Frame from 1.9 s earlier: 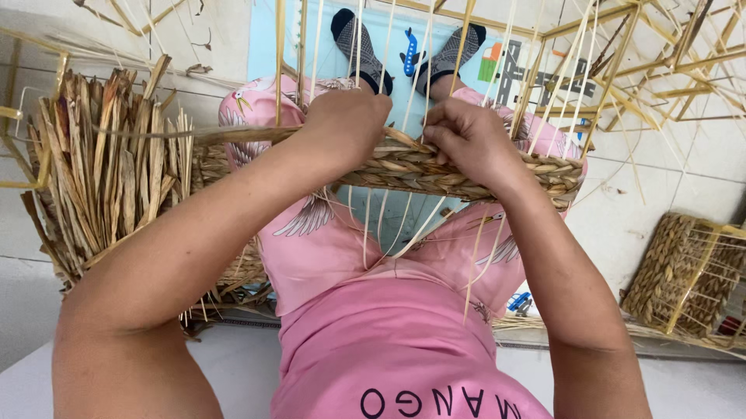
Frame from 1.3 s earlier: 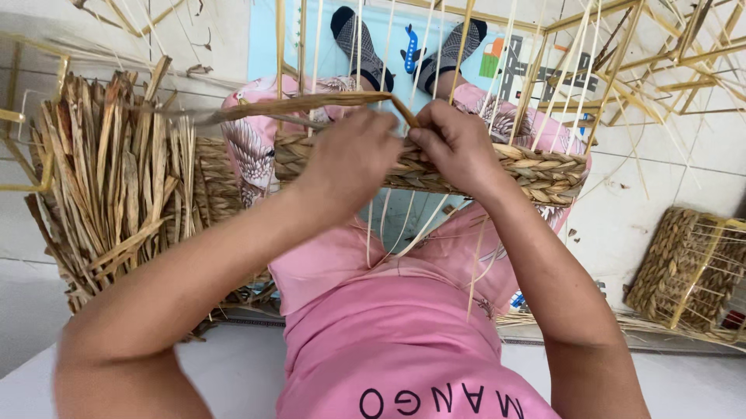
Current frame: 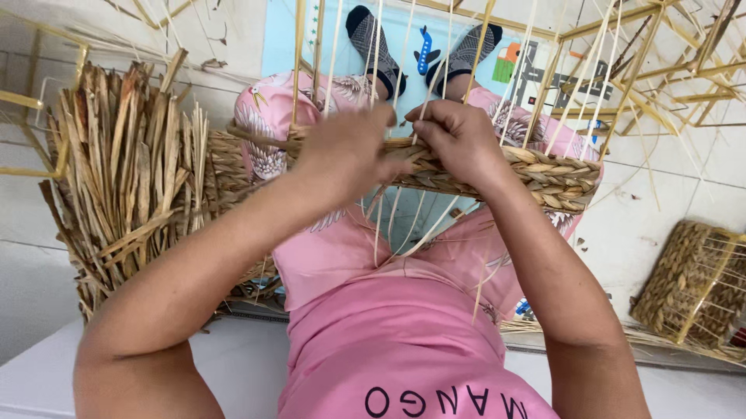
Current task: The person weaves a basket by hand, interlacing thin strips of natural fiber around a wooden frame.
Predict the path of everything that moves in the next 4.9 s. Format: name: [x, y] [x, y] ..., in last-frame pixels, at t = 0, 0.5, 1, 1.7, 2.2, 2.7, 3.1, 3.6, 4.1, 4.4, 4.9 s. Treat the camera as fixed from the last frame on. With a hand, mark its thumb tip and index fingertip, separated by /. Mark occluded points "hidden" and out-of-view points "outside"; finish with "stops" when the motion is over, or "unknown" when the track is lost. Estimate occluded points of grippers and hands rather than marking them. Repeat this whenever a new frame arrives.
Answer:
partly woven basket frame: [449, 149] [455, 147] [448, 147] [447, 149] [436, 148] [443, 118] [442, 123] [449, 133] [449, 133] [463, 146] [468, 150]
long brown fiber strip: [280, 142] [229, 173] [384, 40] [266, 169] [272, 118] [327, 79] [321, 77] [196, 129] [196, 129] [196, 129] [242, 116]
long golden fiber strip: hidden hidden hidden hidden hidden hidden [186, 252] [346, 171] [326, 115] [200, 148] [263, 115]
left hand: [389, 156]/[382, 135] [366, 128]/[371, 127] [392, 117]/[397, 97] [359, 130]/[361, 123] [125, 148]/[116, 148] [263, 252]/[252, 242] [174, 183]/[179, 190] [281, 216]/[295, 195] [111, 152]/[117, 137] [379, 145]/[380, 108] [396, 129]/[402, 126]
right hand: [418, 125]/[413, 120] [391, 143]/[403, 120] [411, 135]/[413, 130] [395, 128]/[391, 121] [436, 101]/[436, 88] [473, 90]/[468, 86] [491, 78]/[485, 104] [384, 124]/[393, 129] [554, 77]/[551, 87] [425, 132]/[414, 127] [431, 138]/[435, 139]

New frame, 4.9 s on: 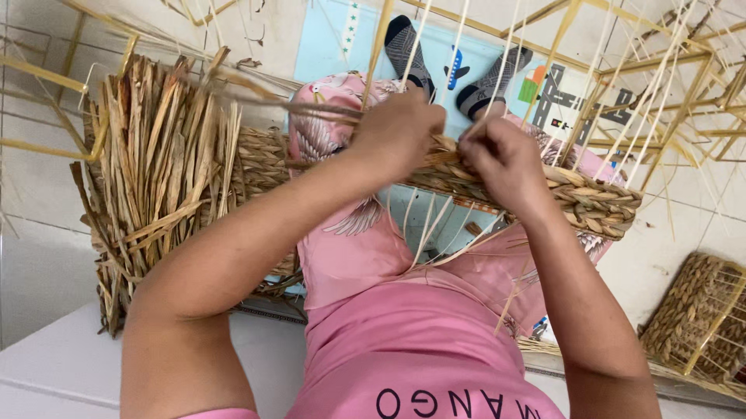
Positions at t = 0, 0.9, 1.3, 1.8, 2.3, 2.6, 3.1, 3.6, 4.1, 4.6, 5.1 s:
long brown fiber strip: [291, 107] [295, 54] [279, 113] [398, 152] [241, 148] [256, 158] [238, 155] [323, 124] [250, 83] hidden hidden
long golden fiber strip: [303, 111] [299, 116] [305, 119] [348, 104] [345, 126] [358, 159] [384, 122] [395, 143] [311, 111] [387, 121] [350, 101]
left hand: [430, 133]/[436, 130] [424, 138]/[425, 130] [396, 123]/[401, 115] [418, 112]/[412, 109] [448, 113]/[441, 107] [430, 130]/[423, 146] [363, 94]/[379, 68] [403, 166]/[400, 146] [414, 139]/[419, 128] [359, 123]/[372, 95] [385, 157]/[376, 162]
right hand: [463, 145]/[467, 146] [453, 135]/[456, 135] [430, 137]/[438, 127] [440, 137]/[445, 135] [436, 150]/[441, 144] [432, 133]/[432, 130] [431, 146]/[422, 136] [427, 128]/[424, 124] [429, 133]/[425, 130] [405, 143]/[409, 129] [415, 132]/[422, 129]

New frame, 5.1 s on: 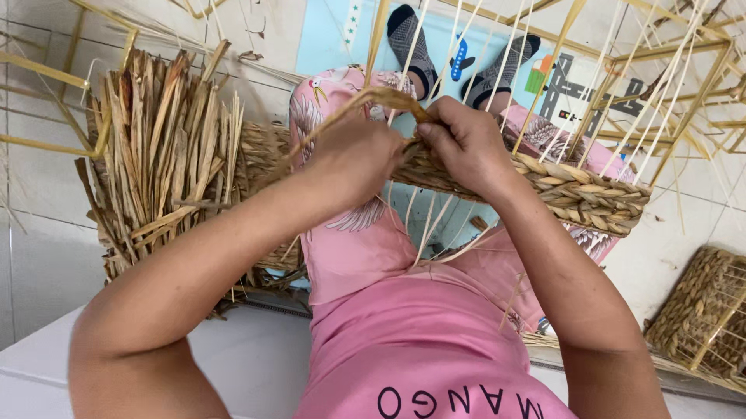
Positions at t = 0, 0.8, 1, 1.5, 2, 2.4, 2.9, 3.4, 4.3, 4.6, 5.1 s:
partly woven basket frame: [495, 157] [500, 159] [500, 157] [498, 157] [505, 160] [511, 156] [504, 157] [502, 160] [503, 161] [500, 154] [491, 144]
long brown fiber strip: hidden [272, 152] [272, 152] [342, 135] [261, 106] [307, 50] [386, 59] [284, 36] [266, 70] [307, 116] [302, 131]
long golden fiber strip: [356, 100] [278, 65] [290, 61] [372, 136] [378, 128] [310, 72] [357, 52] [363, 130] [362, 121] [333, 64] [304, 5]
left hand: [391, 156]/[382, 161] [360, 105]/[371, 71] outside [351, 117]/[340, 119] [377, 127]/[370, 119] [382, 131]/[380, 123] [376, 69]/[385, 47] [361, 97]/[361, 54] [349, 117]/[345, 111] [283, 39]/[269, 10] [372, 76]/[372, 85]
right hand: [422, 130]/[429, 127] [413, 134]/[414, 123] [416, 134]/[411, 123] [423, 117]/[425, 116] [422, 116]/[428, 121] [388, 130]/[397, 125] [406, 135]/[410, 129] [396, 135]/[387, 123] [411, 96]/[419, 90] [372, 124]/[381, 116] [384, 104]/[388, 103]

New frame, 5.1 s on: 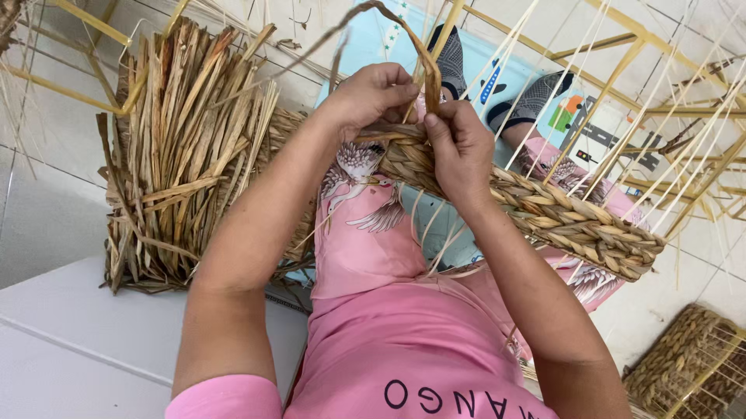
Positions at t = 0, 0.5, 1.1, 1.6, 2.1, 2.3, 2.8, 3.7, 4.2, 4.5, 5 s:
partly woven basket frame: [525, 172] [524, 171] [526, 173] [527, 172] [527, 173] [524, 174] [536, 179] [526, 178] [528, 172] [528, 175] [526, 206]
long brown fiber strip: [344, 128] [347, 141] [347, 141] [347, 141] [347, 141] [347, 141] [317, 105] [366, 64] [412, 55] [414, 51] [385, 77]
long golden fiber strip: [373, 9] [370, 12] [461, 59] [385, 70] [322, 41] [399, 72] [587, 149] [575, 152] [563, 162] stops
left hand: [419, 87]/[416, 95] [401, 104]/[403, 100] [381, 75]/[386, 66] [343, 70]/[350, 64] outside outside [384, 156]/[386, 145] [387, 118]/[386, 111] [405, 94]/[420, 100] [409, 99]/[426, 100] [382, 150]/[399, 149]
right hand: [430, 116]/[433, 116] [441, 103]/[453, 94] [418, 118]/[416, 112] [415, 120]/[412, 117] [421, 121]/[431, 111] [420, 129]/[423, 97] [444, 116]/[438, 134] [445, 119]/[439, 132] [443, 104]/[434, 79] [439, 130]/[424, 95] [401, 177]/[392, 161]

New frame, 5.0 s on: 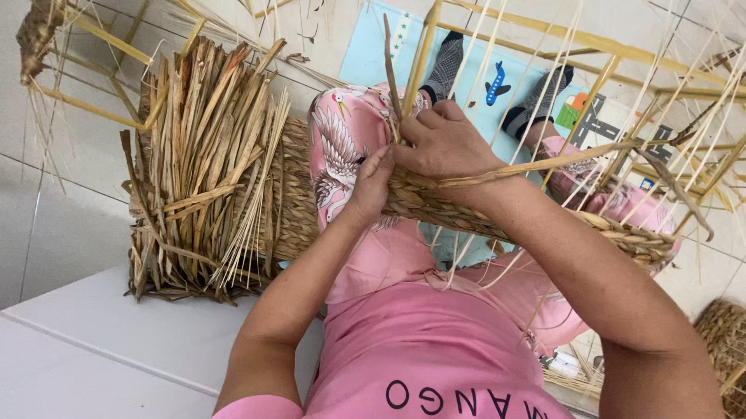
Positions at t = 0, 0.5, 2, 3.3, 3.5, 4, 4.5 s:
partly woven basket frame: [536, 192] [536, 184] [525, 178] [534, 183] [531, 180] stops
long brown fiber strip: [390, 76] [390, 105] hidden hidden hidden hidden hidden
long golden fiber strip: [565, 159] [565, 159] [560, 149] [566, 197] [564, 194] [564, 131] [550, 192]
left hand: [391, 147]/[408, 146] [384, 144]/[396, 129] [405, 150]/[401, 142] [429, 144]/[436, 142] [442, 158]/[440, 149] [438, 148]/[440, 145] [436, 142]/[435, 143]
right hand: [411, 170]/[402, 155] [392, 173]/[392, 162] [455, 127]/[448, 148] [460, 182]/[458, 176] [486, 142]/[486, 124] [471, 167]/[455, 162] [460, 164]/[477, 165]

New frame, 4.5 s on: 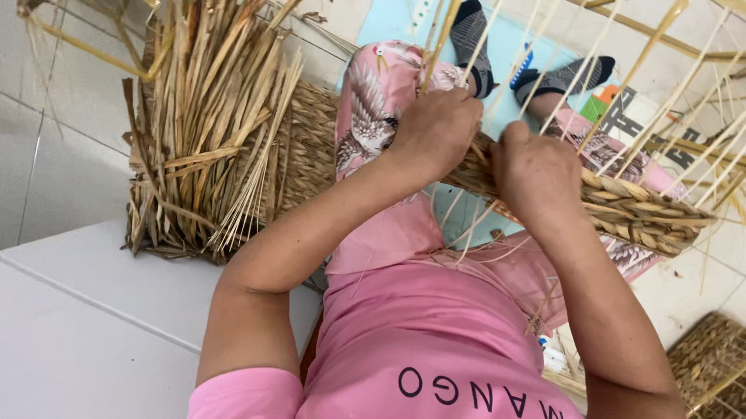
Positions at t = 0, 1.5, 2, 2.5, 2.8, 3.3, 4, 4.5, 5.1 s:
partly woven basket frame: [559, 165] [546, 146] [546, 146] [560, 156] [571, 156] [574, 156] [570, 154] [570, 157] [563, 158]
long golden fiber strip: [583, 180] [560, 159] [560, 159] [560, 159] [560, 159] hidden hidden hidden hidden
thin tan fiber strip: hidden [466, 130] [478, 131] [646, 100] [674, 105] [663, 71] [670, 88] [657, 66] [689, 74]
left hand: [467, 114]/[466, 115] [297, 152]/[299, 146] [265, 131]/[274, 125] [505, 161]/[490, 148] [476, 106]/[472, 96] [470, 108]/[472, 95] [490, 116]/[492, 109] [485, 120]/[486, 111] [493, 119]/[486, 117]
right hand: [490, 140]/[509, 143] [704, 128]/[680, 140] [666, 154]/[671, 147] [520, 169]/[530, 143] [506, 139]/[512, 127] [478, 133]/[490, 120] [541, 134]/[564, 119] [525, 87]/[519, 90] [537, 143]/[557, 126]

